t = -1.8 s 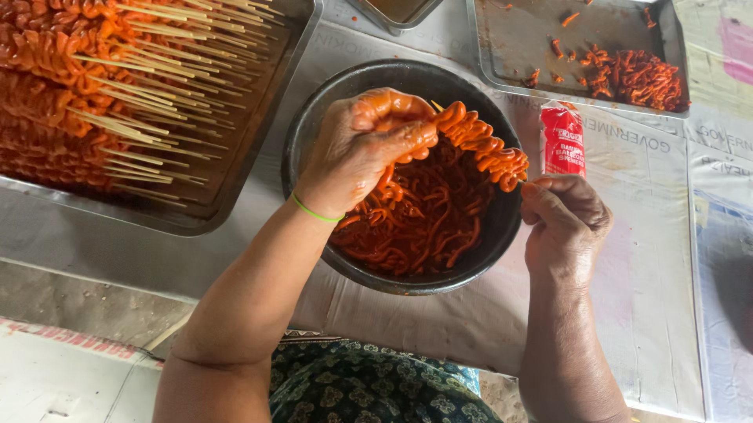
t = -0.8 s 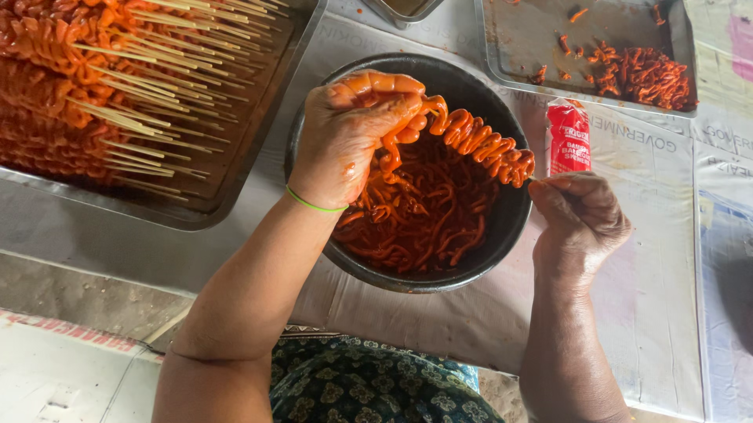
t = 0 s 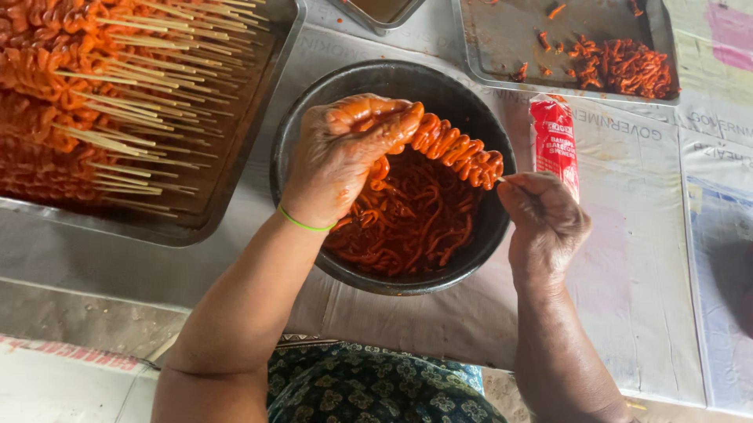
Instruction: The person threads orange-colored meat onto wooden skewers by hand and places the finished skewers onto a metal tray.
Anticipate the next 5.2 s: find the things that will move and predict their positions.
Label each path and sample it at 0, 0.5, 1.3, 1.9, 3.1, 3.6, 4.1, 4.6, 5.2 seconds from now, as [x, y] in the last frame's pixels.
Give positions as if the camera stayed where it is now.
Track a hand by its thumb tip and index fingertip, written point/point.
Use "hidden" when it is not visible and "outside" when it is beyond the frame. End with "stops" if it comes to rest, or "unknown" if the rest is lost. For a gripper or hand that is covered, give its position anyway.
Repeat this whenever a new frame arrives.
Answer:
wooden skewer threaded with orange meat: [454, 148] [470, 138] [456, 145] [455, 145] [440, 161] [426, 148] [429, 151] [459, 139] [459, 139]
left hand: [406, 118]/[413, 111] [405, 129]/[422, 113] [389, 114]/[395, 98] [400, 119]/[403, 106] [432, 160]/[423, 153] [446, 175]/[429, 144] [455, 187]/[446, 165] [418, 155]/[420, 112] [399, 121]/[417, 107]
right hand: [504, 188]/[511, 182] [519, 189]/[522, 184] [519, 189]/[530, 181] [513, 190]/[522, 186] [492, 197]/[500, 195] [470, 208]/[475, 208] [471, 209]/[477, 209] [496, 200]/[498, 197] [505, 194]/[505, 193]

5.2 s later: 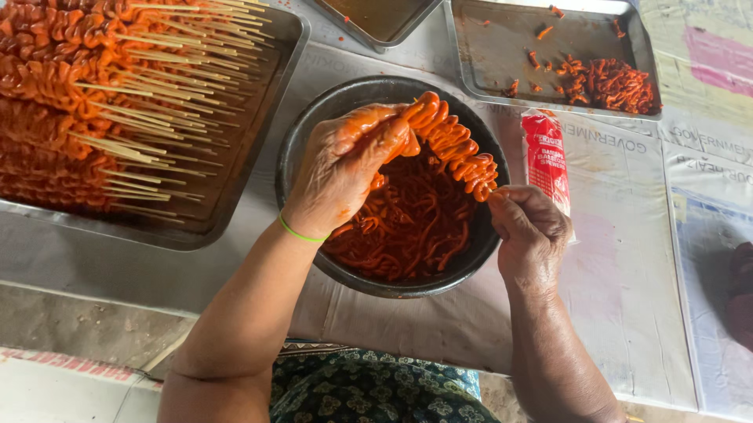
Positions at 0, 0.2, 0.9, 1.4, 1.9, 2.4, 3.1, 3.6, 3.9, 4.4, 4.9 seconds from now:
wooden skewer threaded with orange meat: [454, 146] [452, 148] [440, 157] [462, 142] [447, 156] [460, 136] [308, 149] [47, 191] [88, 184] [129, 186] [119, 192]
left hand: [399, 127]/[415, 116] [398, 126]/[412, 114] [385, 131]/[400, 136] [395, 121]/[407, 102] [406, 115]/[413, 107] [435, 118]/[439, 94] outside outside [20, 126]/outside [95, 96]/[10, 56] [83, 103]/[15, 58]
right hand: [497, 198]/[498, 197] [498, 199]/[496, 199] [498, 201]/[496, 195] [510, 197]/[514, 194] [496, 198]/[503, 196] [513, 184]/[516, 183] [385, 203]/[382, 189] [126, 197]/[118, 203] [145, 183]/[135, 186] [167, 173]/[155, 175] [158, 181]/[151, 177]

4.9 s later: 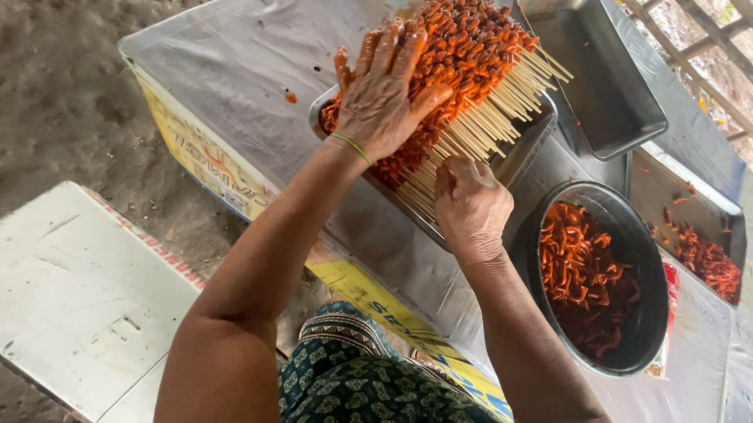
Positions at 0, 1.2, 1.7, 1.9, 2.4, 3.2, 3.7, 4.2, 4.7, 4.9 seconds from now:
left hand: [444, 93]/[416, 32] [432, 100]/[415, 38] [438, 118]/[419, 49] [442, 129]/[423, 55] [394, 107]/[349, 29] [392, 144]/[331, 54] [390, 149]/[351, 76] [385, 139]/[381, 75] [376, 130]/[353, 64] [368, 140]/[357, 93]
right hand: [445, 172]/[452, 169] [444, 171]/[434, 162] [460, 200]/[470, 182] [472, 215]/[485, 196] [532, 268]/[544, 254] [572, 308]/[581, 299] [602, 329]/[611, 324] [618, 347]/[625, 340] [637, 363]/[642, 359] [634, 358]/[637, 352]

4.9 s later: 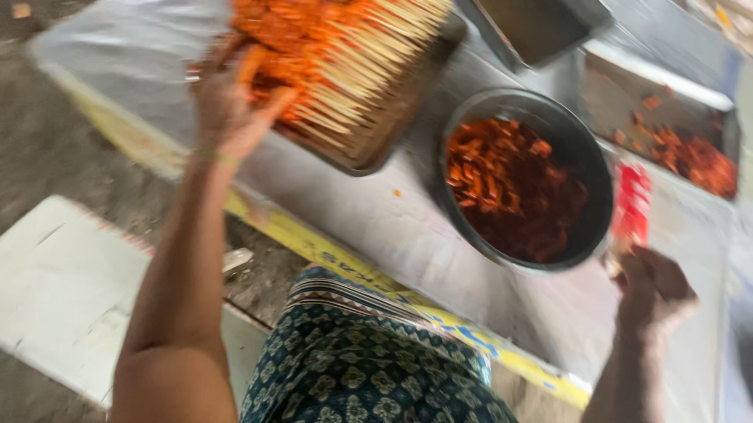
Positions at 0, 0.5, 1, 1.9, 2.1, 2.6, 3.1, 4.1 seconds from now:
left hand: [290, 93]/[260, 47] [348, 103]/[333, 56] [490, 181]/[490, 175] [226, 45]/[208, 24] [228, 43]/[222, 27] [237, 45]/[228, 34] [298, 39]/outside [248, 48]/[241, 19]
right hand: [631, 261]/[633, 253] [642, 253]/[646, 251] [622, 273]/[627, 274] [563, 222]/[571, 216] [432, 191]/[440, 178] [346, 125]/[340, 101] [348, 113]/[344, 90] [363, 97]/[362, 88]

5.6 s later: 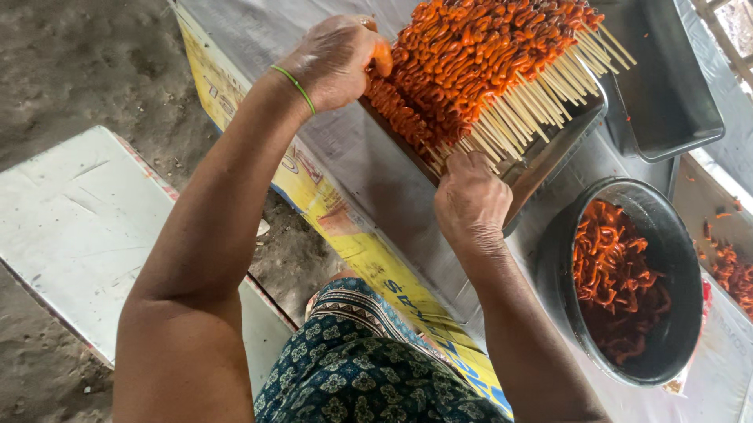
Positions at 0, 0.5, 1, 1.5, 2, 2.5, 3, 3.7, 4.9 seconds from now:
left hand: [359, 68]/[383, 66] [363, 64]/[383, 56] [358, 63]/[374, 61] [365, 61]/[371, 67] [360, 59]/[383, 60] [365, 59]/[380, 62] [354, 56]/[368, 54] [357, 58]/[350, 71] [350, 63]/[355, 60]

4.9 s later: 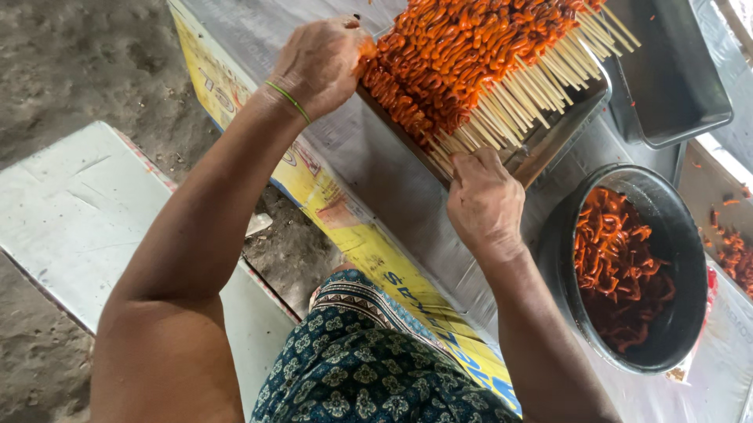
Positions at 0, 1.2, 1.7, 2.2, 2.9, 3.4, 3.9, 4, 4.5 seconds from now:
bare wooden skewer: hidden hidden hidden hidden hidden [601, 355] [602, 355] [600, 359] [595, 392]
red packet of bamboo skewers: [705, 317] [705, 317] [705, 317] [705, 317] [705, 317] [705, 317] [663, 345] [665, 347] [676, 352]
left hand: [349, 58]/[354, 56] [402, 105]/[411, 96] [395, 110]/[402, 92] [398, 112]/[401, 104] [566, 268]/[559, 256] [561, 263]/[563, 256] [573, 264]/[570, 262] [576, 259]/[574, 255] [627, 237]/[623, 235]
right hand: [458, 172]/[453, 162] [602, 323]/[614, 318] [616, 345]/[629, 343] [677, 355]/[678, 351] [596, 336]/[596, 339] [598, 368]/[613, 368] [597, 373]/[598, 370] [601, 378]/[600, 372] outside

